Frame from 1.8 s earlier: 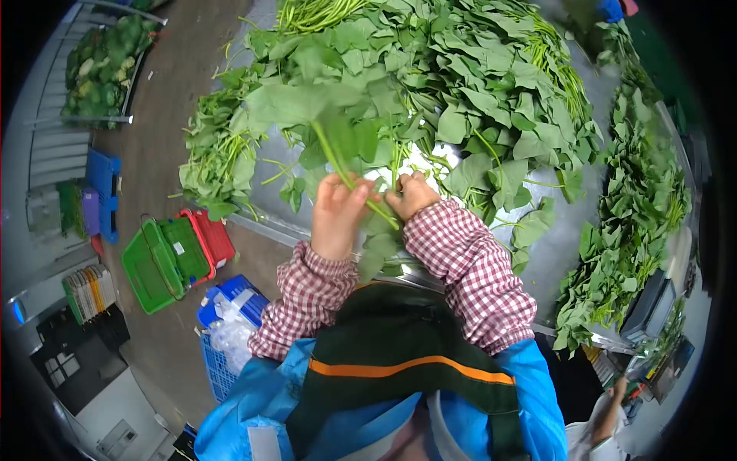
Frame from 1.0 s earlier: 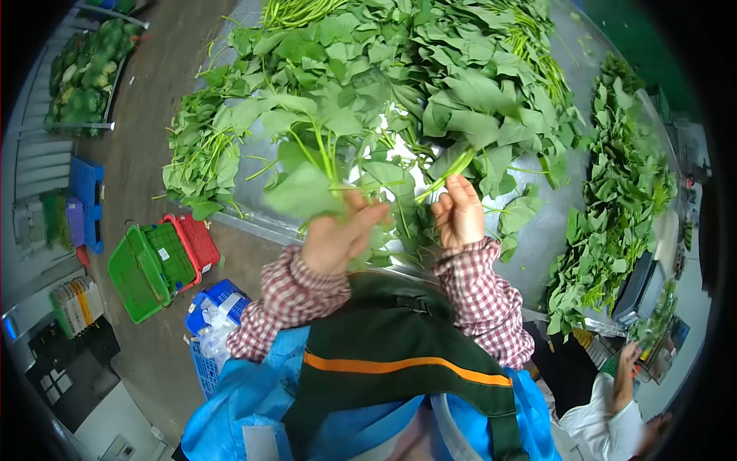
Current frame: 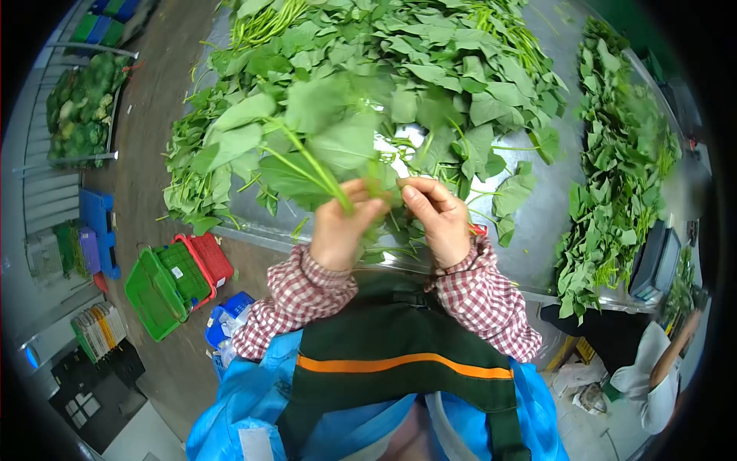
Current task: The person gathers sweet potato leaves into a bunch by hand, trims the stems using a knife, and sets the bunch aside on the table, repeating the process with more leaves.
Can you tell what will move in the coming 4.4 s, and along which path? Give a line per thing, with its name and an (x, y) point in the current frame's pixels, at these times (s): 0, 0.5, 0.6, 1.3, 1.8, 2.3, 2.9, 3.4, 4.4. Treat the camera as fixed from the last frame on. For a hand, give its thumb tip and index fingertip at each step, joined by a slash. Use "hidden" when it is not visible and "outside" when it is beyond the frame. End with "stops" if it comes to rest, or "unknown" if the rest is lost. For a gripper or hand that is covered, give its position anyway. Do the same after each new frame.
small bunch of sweet potato leaves: (322, 156) (508, 174) (531, 194) hidden hidden hidden hidden hidden hidden
curved knife with red handle: (478, 230) (478, 230) (478, 230) (478, 230) (467, 187) (425, 220) stops
large bunch of sweet potato leaves: hidden hidden hidden hidden hidden hidden outside (528, 22) (565, 42)
loose leaf scraps: hidden (402, 203) (402, 203) (400, 227) (357, 213) (184, 139) hidden hidden hidden
left hand: (371, 200)/(367, 181) (481, 254)/(485, 229) (488, 256)/(496, 229) (355, 197)/(351, 180) (374, 237)/(384, 210) (207, 175)/(210, 151) (464, 24)/(459, 1) (513, 34)/(478, 4) (527, 89)/(507, 26)
right hand: (406, 194)/(405, 175) (505, 218)/(502, 200) (563, 227)/(567, 205) (597, 205)/(600, 193) (488, 224)/(489, 206) (458, 132)/(460, 114) (522, 49)/(538, 55) (536, 56)/(527, 63) (557, 51)/(563, 37)

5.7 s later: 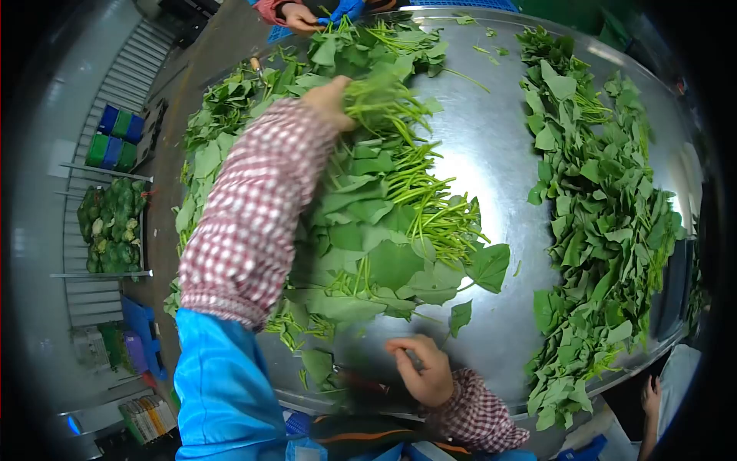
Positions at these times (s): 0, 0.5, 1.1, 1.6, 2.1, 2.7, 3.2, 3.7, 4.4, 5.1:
curved knife with red handle: (362, 381) (362, 381) (362, 381) (362, 381) (340, 374) (352, 387) (290, 395) (297, 393) (325, 407) (316, 415)
large bunch of sweet potato leaves: (374, 115) (278, 174) (237, 193) (185, 361) (222, 422) (245, 426) (263, 419) (249, 430) (254, 433) (266, 442)
left hand: (348, 127)/(344, 89) (249, 167)/(237, 130) (180, 147)/(209, 111) (164, 337)/(154, 302) (234, 404)/(248, 387) (266, 418)/(283, 409) (283, 401)/(301, 403) (278, 417)/(297, 412) (283, 425)/(297, 410) (299, 429)/(312, 413)
right hand: (399, 354)/(394, 343) (329, 135)/(342, 126) (215, 185)/(206, 131) (171, 401)/(122, 333) (349, 394)/(339, 375) (344, 422)/(350, 401) (308, 410)/(302, 398) (317, 406)/(317, 401) (346, 417)/(345, 408) (338, 415)/(338, 412)

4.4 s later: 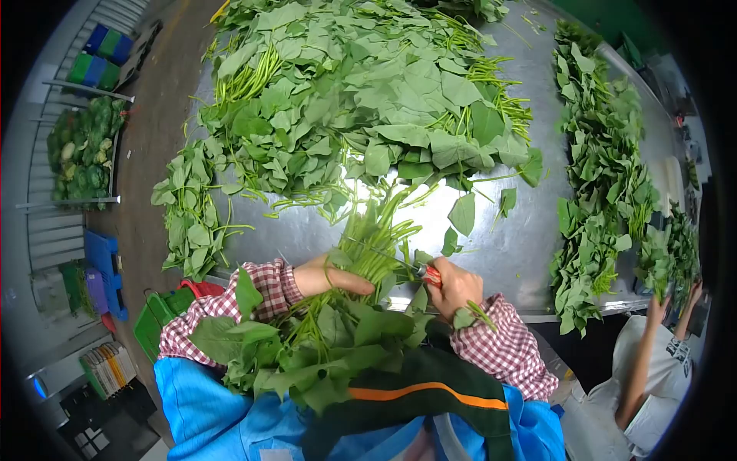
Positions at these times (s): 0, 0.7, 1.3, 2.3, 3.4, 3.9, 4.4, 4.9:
curved knife with red handle: (412, 267) (418, 267) (440, 279) (517, 274) (494, 299) stops
large bunch of sweet potato leaves: (334, 305) (349, 314) (341, 335) (440, 175) (440, 208) stops
small bunch of sweet potato leaves: hidden hidden hidden hidden (389, 206) (349, 215) (284, 182) (196, 242)
left hand: (367, 292)/(377, 275) (391, 295)/(400, 275) (377, 306)/(389, 278) (445, 272)/(473, 268) (385, 255)/(392, 252) (396, 255)/(395, 237) (308, 230)/(322, 218) (222, 253)/(232, 242)
right hand: (432, 283)/(435, 268) (430, 275)/(435, 267) (441, 286)/(450, 277) (505, 281)/(516, 272) (426, 291)/(432, 283) (415, 295)/(413, 289) (417, 293)/(417, 273) (380, 275)/(383, 261)

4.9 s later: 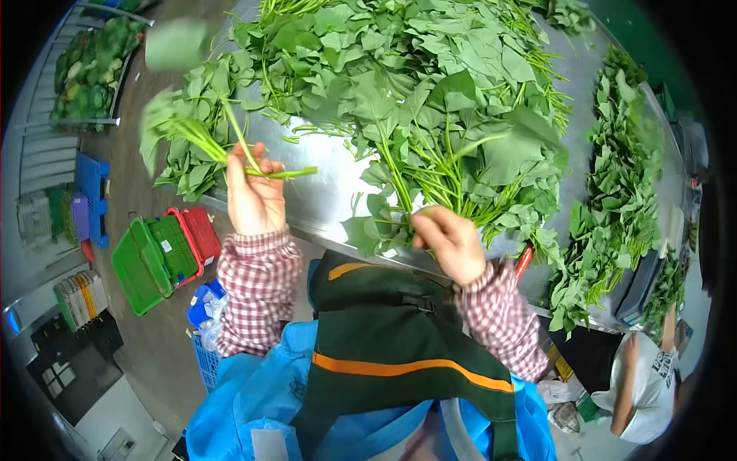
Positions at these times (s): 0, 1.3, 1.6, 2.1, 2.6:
small bunch of sweet potato leaves: (213, 138) (365, 137) (368, 156) (273, 122) (271, 129)
left hand: (241, 156)/(255, 146) (405, 204)/(407, 194) (401, 203)/(397, 193) (319, 157)/(326, 142) (352, 173)/(355, 168)
right hand: (419, 213)/(422, 201) (458, 226)/(468, 222) (439, 232)/(441, 235) (415, 264)/(420, 250) (494, 219)/(487, 221)

